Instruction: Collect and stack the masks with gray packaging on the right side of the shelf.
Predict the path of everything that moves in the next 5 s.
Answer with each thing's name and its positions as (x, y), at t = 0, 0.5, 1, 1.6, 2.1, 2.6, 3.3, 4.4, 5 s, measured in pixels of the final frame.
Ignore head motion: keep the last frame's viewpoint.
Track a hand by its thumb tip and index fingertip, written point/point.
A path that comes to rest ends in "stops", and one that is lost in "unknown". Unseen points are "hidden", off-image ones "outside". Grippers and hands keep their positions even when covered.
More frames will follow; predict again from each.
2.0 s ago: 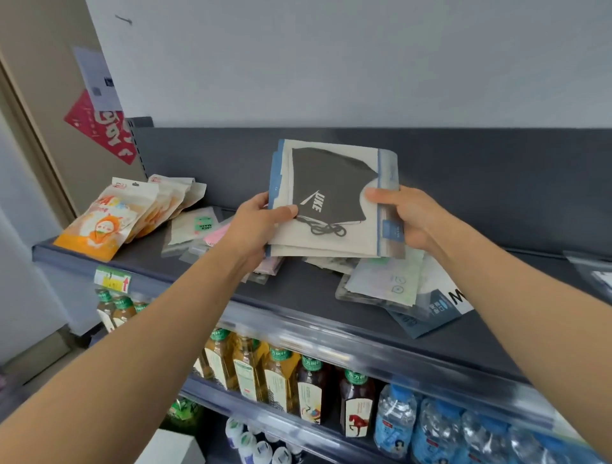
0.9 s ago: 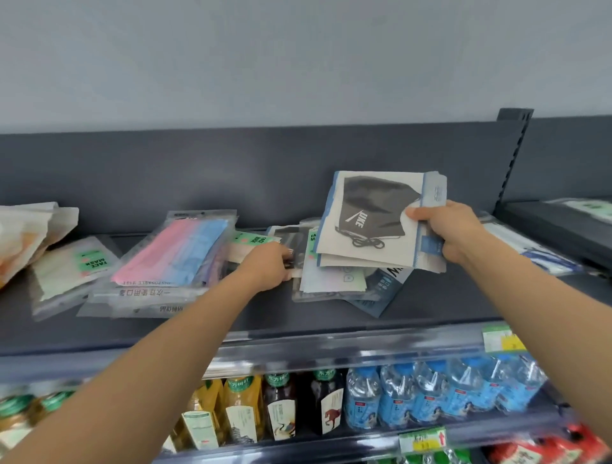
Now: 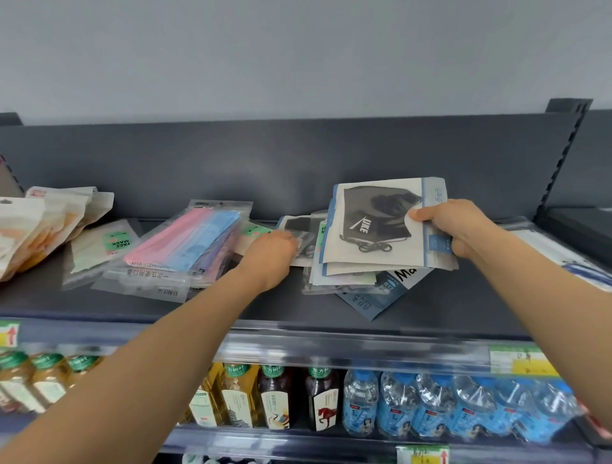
stack of gray mask packs: (386, 226) (391, 234) (400, 230) (405, 230) (412, 235) (416, 233) (413, 224) (371, 238) (494, 241)
single gray mask pack: (304, 236) (303, 232) (297, 230) (313, 227) (329, 231) (316, 194) (355, 211) (367, 238) (509, 245)
left hand: (282, 249)/(289, 249) (300, 257)/(301, 258) (295, 247)/(300, 248) (305, 240)/(310, 236) (321, 232)/(307, 236) (287, 202)/(289, 201) (283, 205)/(289, 208) (348, 218)/(338, 215) (499, 220)/(450, 207)
right hand: (407, 215)/(417, 209) (410, 224)/(421, 219) (417, 222)/(429, 218) (423, 221)/(435, 217) (430, 226)/(441, 224) (432, 223)/(438, 216) (407, 197)/(396, 194) (404, 219)/(407, 207) (540, 213)/(553, 200)

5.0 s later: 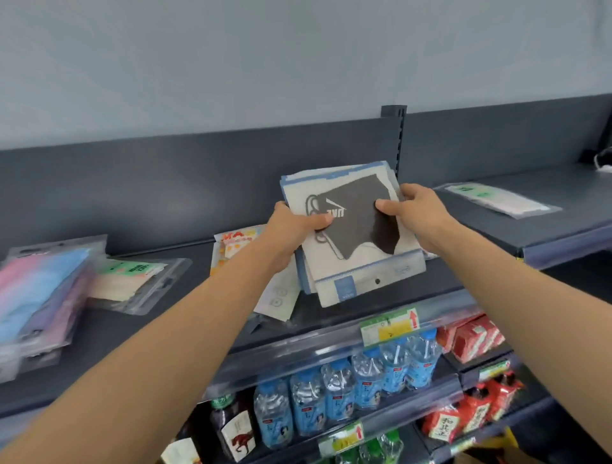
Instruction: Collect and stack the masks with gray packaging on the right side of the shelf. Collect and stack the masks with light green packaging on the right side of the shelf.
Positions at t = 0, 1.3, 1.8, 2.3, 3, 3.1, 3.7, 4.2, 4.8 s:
stack of gray mask packs: (348, 232) (346, 267) stops
single gray mask pack: (354, 233) (358, 256) (368, 255) stops
white mask pack with blue ear loops: hidden (415, 234) (411, 233) (432, 181) (449, 185) (447, 187) (457, 195) (451, 183) (302, 213)
pink face mask pack with green label: (497, 199) (497, 199) (497, 199) (497, 199) (497, 199) (497, 199) (495, 195) (503, 141) (347, 175)
left hand: (342, 214)/(313, 207) (338, 224)/(318, 211) (381, 226)/(380, 221) (395, 211)/(395, 206) (427, 190)/(428, 186) (423, 191)/(422, 188) (429, 197)/(431, 195) (419, 187)/(426, 186) (277, 221)/(281, 219)
right hand: (376, 202)/(386, 189) (415, 232)/(424, 230) (409, 240)/(424, 231) (458, 185)/(461, 181) (526, 173)/(530, 174) (528, 180)/(538, 181) (501, 199)/(518, 192) (524, 147)/(525, 145) (359, 182)/(366, 186)

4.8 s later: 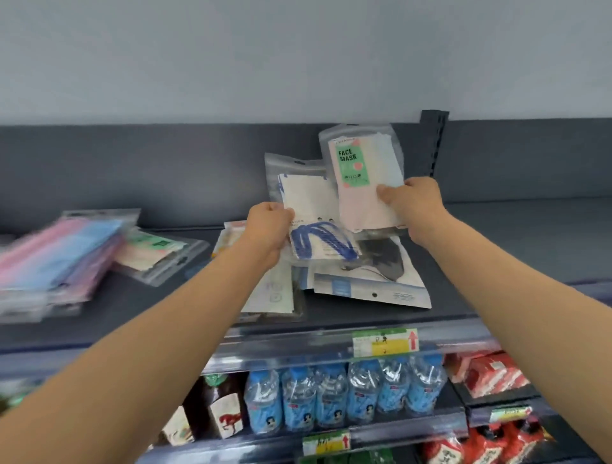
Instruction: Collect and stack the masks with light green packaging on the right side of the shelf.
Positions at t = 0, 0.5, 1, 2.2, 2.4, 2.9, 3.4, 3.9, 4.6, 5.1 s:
white mask pack with blue ear loops: (312, 212) (243, 243) (213, 232) hidden hidden hidden hidden hidden hidden hidden
pink face mask pack with green label: (365, 180) (236, 222) (211, 214) (42, 210) (27, 221) (17, 227) outside (21, 219) (122, 223) (92, 226)
beige face mask pack with green label: (155, 254) (155, 254) (155, 254) (155, 254) (156, 255) (145, 255) (87, 164) (96, 161) (171, 219) (139, 226)
left hand: (289, 217)/(291, 216) (225, 224)/(221, 228) (199, 217)/(199, 217) (29, 226)/(34, 211) (9, 237)/(13, 224) (7, 239)/(22, 228) (17, 221)/(25, 209) (74, 218)/(90, 211) (163, 230)/(159, 217) (128, 246)/(117, 231)
right hand: (378, 188)/(384, 193) (262, 228)/(271, 231) (224, 210)/(233, 212) (155, 227)/(183, 225) (149, 249)/(177, 236) (172, 228)/(170, 231) (149, 173)/(152, 172) (160, 159)/(168, 151) (198, 219)/(211, 231) (172, 225)/(179, 224)

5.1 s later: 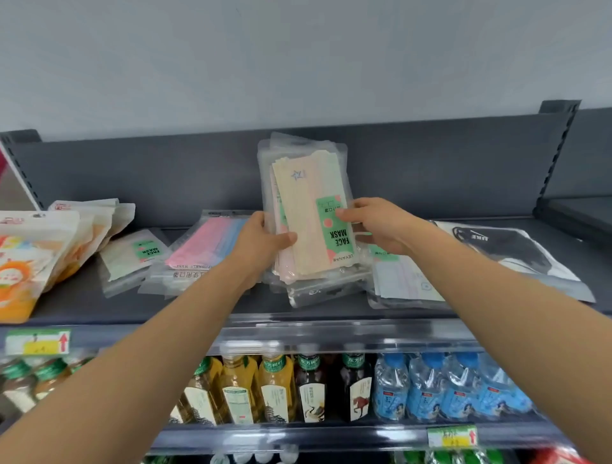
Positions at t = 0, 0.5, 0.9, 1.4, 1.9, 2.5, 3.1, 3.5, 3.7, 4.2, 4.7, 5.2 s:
beige face mask pack with green label: (316, 216) (322, 241) (318, 241) (318, 239) (301, 223) hidden hidden hidden hidden hidden hidden hidden
pale green and lilac face mask pack: (402, 276) (388, 261) (374, 237) (371, 185) (332, 221) (415, 220) (357, 192) (315, 215) (309, 243) (311, 252) (314, 251) (325, 228)
blue and white Mask pack: (338, 266) (338, 266) (338, 266) (338, 266) (338, 266) (338, 266) (338, 266) (338, 266) (384, 262) (385, 261) (388, 262) (394, 276)
left hand: (297, 235)/(282, 221) (302, 243)/(300, 238) (297, 242)/(295, 238) (295, 234)/(297, 231) (292, 218)/(302, 219) (366, 211)/(378, 226) (331, 222)/(311, 192) (300, 227)/(287, 218) (292, 245)/(289, 244) (301, 242)/(298, 224) (320, 252)/(299, 240) (322, 238)/(311, 231)
right hand: (333, 216)/(332, 216) (386, 270)/(414, 257) (401, 230)/(415, 237) (412, 186)/(415, 184) (352, 223)/(355, 227) (411, 221)/(408, 219) (358, 210)/(358, 191) (367, 230)/(361, 219) (384, 249)/(401, 238) (389, 257)/(405, 249) (378, 248)/(395, 244) (338, 231)/(352, 240)

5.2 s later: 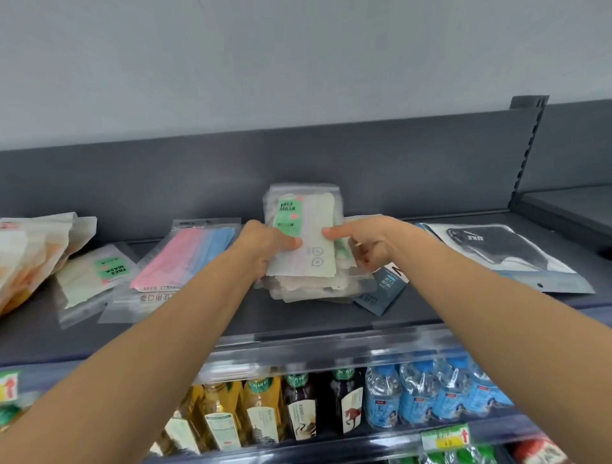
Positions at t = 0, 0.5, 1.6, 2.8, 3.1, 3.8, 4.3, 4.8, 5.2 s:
pale green and lilac face mask pack: (306, 236) (384, 234) (326, 214) (310, 257) (306, 257) (391, 237) (391, 237) hidden hidden
blue and white Mask pack: (381, 283) (374, 302) hidden hidden hidden (369, 285) hidden hidden hidden
orange cartoon mask pack: hidden hidden hidden (365, 238) (359, 232) (383, 145) (184, 197) outside outside
left hand: (303, 247)/(291, 239) (366, 242)/(362, 232) (312, 242)/(296, 214) (321, 234)/(304, 216) (319, 247)/(288, 245) (370, 203)/(333, 209) (171, 214)/(169, 217) outside outside
right hand: (320, 238)/(335, 247) (391, 242)/(401, 247) (316, 233)/(328, 211) (371, 241)/(375, 233) (378, 231)/(378, 227) (438, 135)/(425, 130) (237, 185)/(220, 178) (10, 240)/(26, 246) outside

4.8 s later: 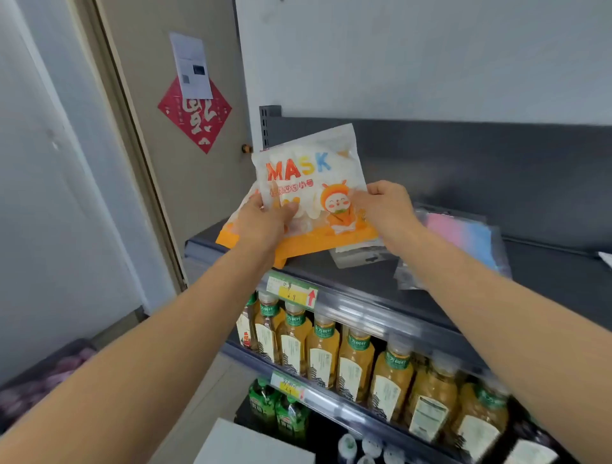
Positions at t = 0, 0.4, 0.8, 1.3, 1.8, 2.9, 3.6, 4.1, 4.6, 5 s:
orange cartoon mask pack: (314, 191) (263, 186) (240, 185) (243, 191) (266, 212) (269, 222) (264, 221) (264, 221) (264, 221) hidden
pale cream face mask pack with green label: (361, 253) (361, 253) (361, 253) (361, 253) (361, 253) (337, 230) (346, 232) (359, 221) (450, 184) outside
left hand: (296, 203)/(289, 194) (248, 206)/(242, 202) (218, 200)/(202, 197) (218, 195)/(207, 188) (251, 231)/(244, 213) (257, 236)/(229, 206) (334, 251)/(329, 241) (341, 246)/(344, 240) (436, 203)/(431, 199) outside
right hand: (352, 190)/(352, 197) (301, 191)/(295, 182) (279, 194)/(276, 190) (275, 205)/(279, 212) (270, 227)/(286, 219) (320, 226)/(329, 228) (341, 247)/(369, 240) (383, 208)/(385, 207) (510, 205)/(510, 205) outside

